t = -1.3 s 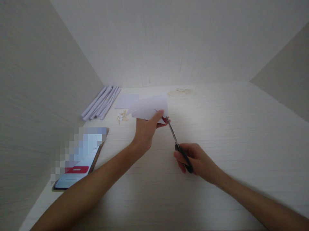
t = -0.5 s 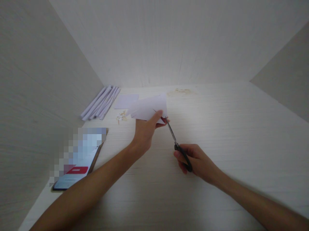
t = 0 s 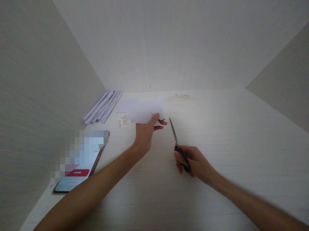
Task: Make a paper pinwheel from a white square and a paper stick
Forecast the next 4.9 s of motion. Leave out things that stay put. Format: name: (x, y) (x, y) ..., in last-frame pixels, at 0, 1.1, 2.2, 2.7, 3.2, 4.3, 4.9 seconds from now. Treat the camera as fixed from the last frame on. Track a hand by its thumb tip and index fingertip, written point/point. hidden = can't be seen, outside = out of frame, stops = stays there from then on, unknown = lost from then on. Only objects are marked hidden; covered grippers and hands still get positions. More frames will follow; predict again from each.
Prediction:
white paper square with diagonal cuts: (148, 112) (166, 127) (165, 126) (162, 126) (163, 124) (162, 123) (165, 125)
black-handled scissors: (178, 147) (177, 98) (162, 94) stops
left hand: (159, 113)/(160, 116) (174, 135)/(174, 137) (173, 133)/(173, 136) (173, 131)/(173, 135) (174, 131)/(173, 136) (173, 130)/(170, 134) (175, 132)/(172, 138)
right hand: (171, 154)/(179, 164) (181, 103)/(182, 103) (167, 96)/(165, 95) (185, 93)/(183, 96) (179, 130)/(176, 142) (173, 139)/(177, 141) (173, 138)/(179, 144)

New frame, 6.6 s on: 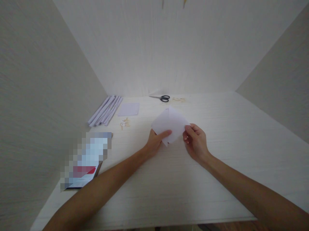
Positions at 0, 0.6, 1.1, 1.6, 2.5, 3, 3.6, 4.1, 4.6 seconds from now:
white paper square with diagonal cuts: (170, 125) (168, 120) (167, 120) (168, 121) (168, 121) (171, 122) (173, 121) (171, 118) (169, 124)
left hand: (172, 131)/(170, 127) (173, 129)/(171, 131) (172, 128)/(170, 130) (171, 128)/(169, 124) (171, 128)/(169, 125) (173, 130)/(171, 125) (166, 123)/(164, 127) (168, 125)/(168, 127) (175, 133)/(172, 131)
right hand: (185, 125)/(187, 129) (172, 134)/(172, 142) (173, 135)/(171, 141) (168, 142)/(171, 142) (169, 139)/(171, 141) (167, 140)/(170, 144) (169, 138)/(175, 144) (180, 126)/(181, 130) (184, 124)/(185, 130)

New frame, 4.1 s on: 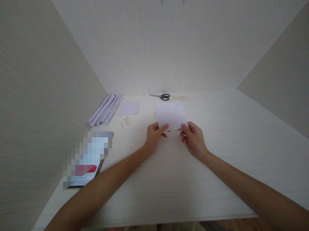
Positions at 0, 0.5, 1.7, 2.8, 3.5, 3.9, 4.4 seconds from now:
white paper square with diagonal cuts: (172, 117) (170, 122) (165, 119) (168, 119) (170, 117) (172, 119) (169, 123)
left hand: (169, 124)/(168, 126) (176, 131)/(173, 129) (172, 126)/(169, 126) (174, 128)/(171, 130) (167, 123)/(164, 125) (168, 124)/(166, 128) (174, 129)/(171, 129)
right hand: (181, 124)/(182, 128) (185, 122)/(186, 128) (172, 136)/(174, 137) (171, 135)/(171, 138) (178, 127)/(179, 131) (182, 125)/(184, 129) (182, 124)/(185, 128)

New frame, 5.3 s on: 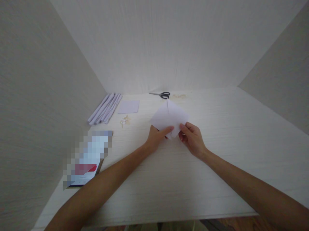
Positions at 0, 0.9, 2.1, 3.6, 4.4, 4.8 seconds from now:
right hand: (180, 124)/(180, 132) (171, 136)/(172, 137) stops

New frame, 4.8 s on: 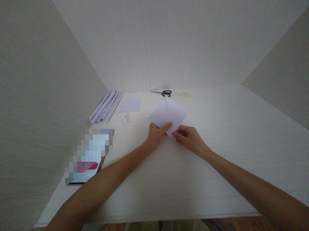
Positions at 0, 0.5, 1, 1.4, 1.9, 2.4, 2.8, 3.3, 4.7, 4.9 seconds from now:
white paper square with diagonal cuts: (168, 115) (168, 115) (169, 115) (169, 115) (168, 115) (168, 115) (168, 115) (167, 115) (175, 135) (158, 121)
left hand: (172, 122)/(169, 124) (172, 123)/(169, 126) (172, 123)/(169, 126) (173, 123)/(170, 125) (172, 123)/(169, 126) (172, 123)/(169, 125) (172, 123)/(170, 125) (172, 123)/(170, 124) (170, 146)/(173, 132) (161, 130)/(160, 126)

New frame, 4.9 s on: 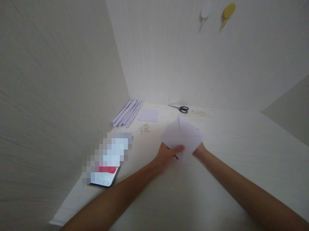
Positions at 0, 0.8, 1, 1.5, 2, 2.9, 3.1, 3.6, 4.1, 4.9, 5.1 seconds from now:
white paper square with diagonal cuts: (182, 137) (188, 144) (187, 143) (188, 143) (188, 143) (188, 143) (189, 143) (189, 142) stops
left hand: (185, 147)/(182, 141) (184, 142)/(183, 143) (184, 142)/(182, 144) (185, 144)/(182, 146) (186, 144)/(182, 145) (187, 145)/(183, 145) (189, 147)/(184, 145) (189, 147)/(185, 144) (190, 146)/(186, 144) stops
right hand: (182, 129)/(180, 132) (197, 156)/(193, 153) (194, 157)/(194, 155) (192, 151)/(195, 153) (193, 148)/(196, 153) (193, 148)/(196, 153) (193, 148)/(196, 153) (193, 148)/(196, 153) (195, 149)/(206, 149) (195, 148)/(202, 150) (195, 148)/(202, 150)

